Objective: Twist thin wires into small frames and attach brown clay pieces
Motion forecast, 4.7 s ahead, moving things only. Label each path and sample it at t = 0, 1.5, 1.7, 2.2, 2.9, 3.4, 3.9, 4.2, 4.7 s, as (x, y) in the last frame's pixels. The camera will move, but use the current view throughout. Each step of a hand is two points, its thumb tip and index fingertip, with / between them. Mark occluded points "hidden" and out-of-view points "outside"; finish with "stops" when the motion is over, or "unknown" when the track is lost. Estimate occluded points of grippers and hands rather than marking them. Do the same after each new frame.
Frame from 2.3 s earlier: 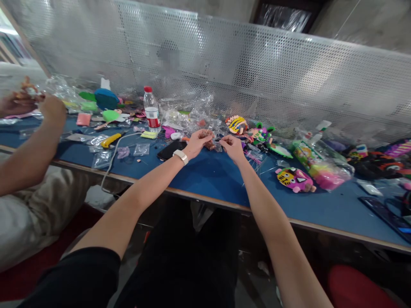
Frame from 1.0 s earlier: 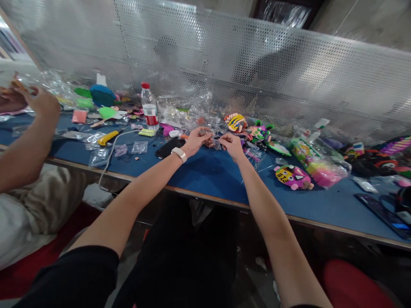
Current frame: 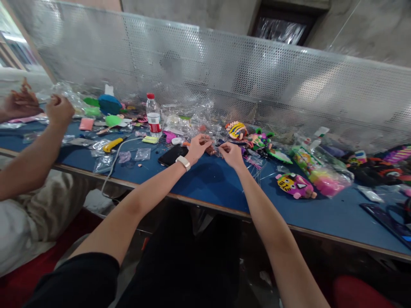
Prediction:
left hand: (214, 141)/(210, 139) (212, 139)/(206, 139) (212, 138)/(207, 139) (212, 138)/(206, 139) (213, 138)/(207, 138) (214, 139)/(208, 138) (211, 135)/(207, 137) stops

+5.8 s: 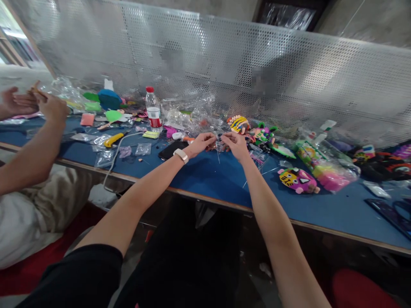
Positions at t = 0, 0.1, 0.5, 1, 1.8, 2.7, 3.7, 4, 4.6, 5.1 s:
left hand: (220, 136)/(214, 141) (221, 138)/(216, 141) (217, 138)/(214, 133) (216, 140)/(213, 133) (216, 141)/(213, 136) (216, 142)/(212, 132) (216, 142)/(214, 134) (215, 142)/(213, 133) (216, 138)/(214, 133) (218, 139)/(216, 135)

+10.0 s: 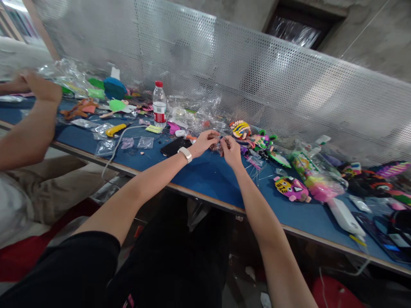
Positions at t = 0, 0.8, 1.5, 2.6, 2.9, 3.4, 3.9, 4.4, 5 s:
left hand: (220, 140)/(219, 136) (225, 143)/(220, 144) (222, 141)/(218, 144) (222, 139)/(217, 143) (223, 140)/(219, 144) (220, 142)/(218, 144) (218, 144)/(215, 144) stops
right hand: (220, 137)/(222, 143) (224, 137)/(224, 143) (223, 136)/(223, 142) (224, 138)/(223, 143) (225, 138)/(225, 141) (225, 138)/(224, 139) (224, 141)/(222, 141) (222, 146)/(222, 146) (222, 145)/(221, 145)

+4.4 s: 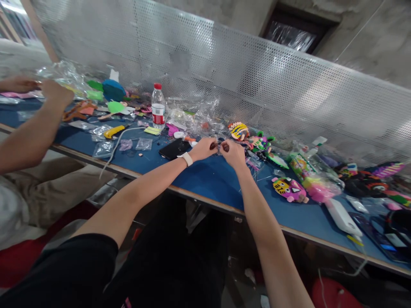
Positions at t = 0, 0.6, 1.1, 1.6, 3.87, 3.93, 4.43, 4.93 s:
right hand: (221, 147)/(220, 148) (221, 146)/(219, 147) (221, 145)/(217, 145) (221, 141)/(222, 139) unknown

